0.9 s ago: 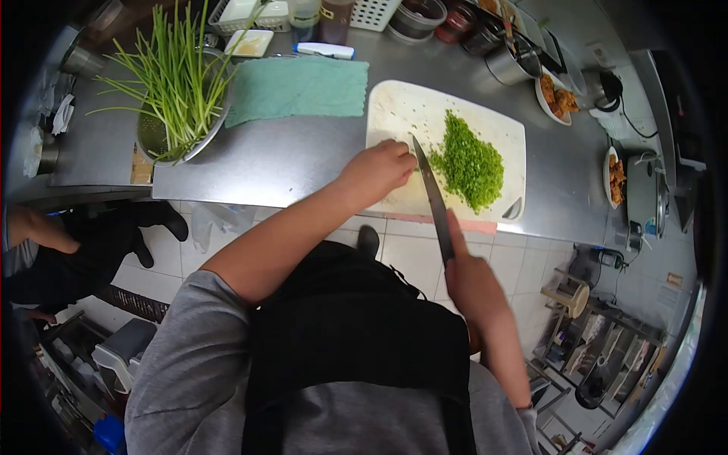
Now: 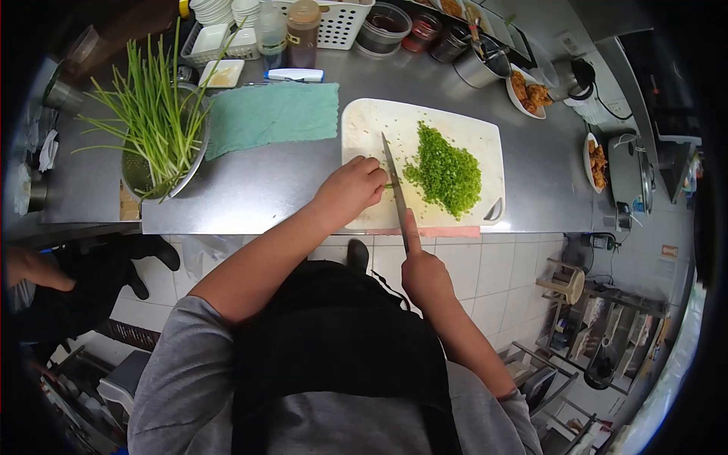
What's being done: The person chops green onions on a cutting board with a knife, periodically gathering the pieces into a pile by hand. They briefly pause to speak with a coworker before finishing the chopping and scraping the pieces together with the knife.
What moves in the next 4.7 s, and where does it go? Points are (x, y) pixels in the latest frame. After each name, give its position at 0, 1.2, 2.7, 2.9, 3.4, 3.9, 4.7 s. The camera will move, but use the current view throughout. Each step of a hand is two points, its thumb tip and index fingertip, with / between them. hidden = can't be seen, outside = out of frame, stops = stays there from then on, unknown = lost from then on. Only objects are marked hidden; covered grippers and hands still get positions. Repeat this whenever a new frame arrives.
chef's knife with orange handle: (403, 214) (411, 237) (394, 225) (402, 247) (394, 248) (393, 241) (386, 235)
left hand: (381, 187)/(379, 183) (374, 187)/(374, 183) (369, 192)/(373, 184) (368, 186)/(371, 179) (363, 191)/(366, 185) (363, 183)/(367, 174) (342, 114)/(353, 105)
right hand: (412, 266)/(414, 213) (418, 274)/(421, 214) (395, 266)/(404, 213) (407, 279)/(413, 219) (400, 286)/(409, 228) (397, 276)/(408, 219) (385, 274)/(390, 221)

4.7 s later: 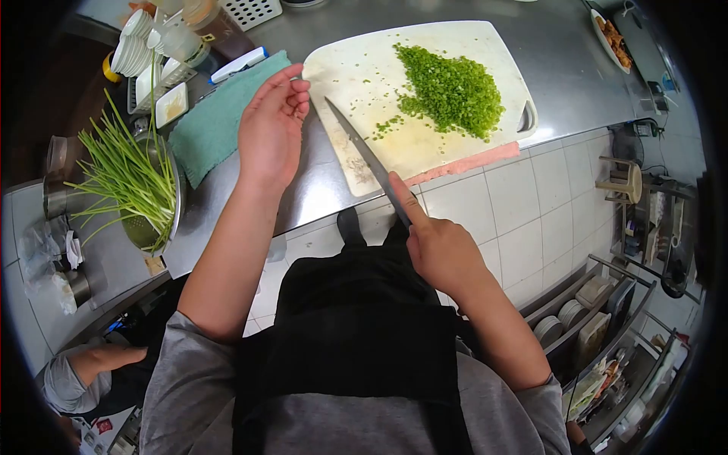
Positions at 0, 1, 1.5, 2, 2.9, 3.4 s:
chef's knife with orange handle: (391, 193) (543, 109) (548, 75) (505, 56) (543, 51) (543, 51)
left hand: (283, 79)/(295, 63) (469, 108)/(468, 66) (396, 56)/(387, 25) (385, 62)/(388, 47) (433, 68)/(426, 54) (360, 93)/(397, 77)
right hand: (416, 236)/(398, 172) (569, 144)/(554, 89) (580, 132)/(568, 91) (530, 83)/(515, 56) (512, 121)/(500, 80) (435, 120)/(401, 65)

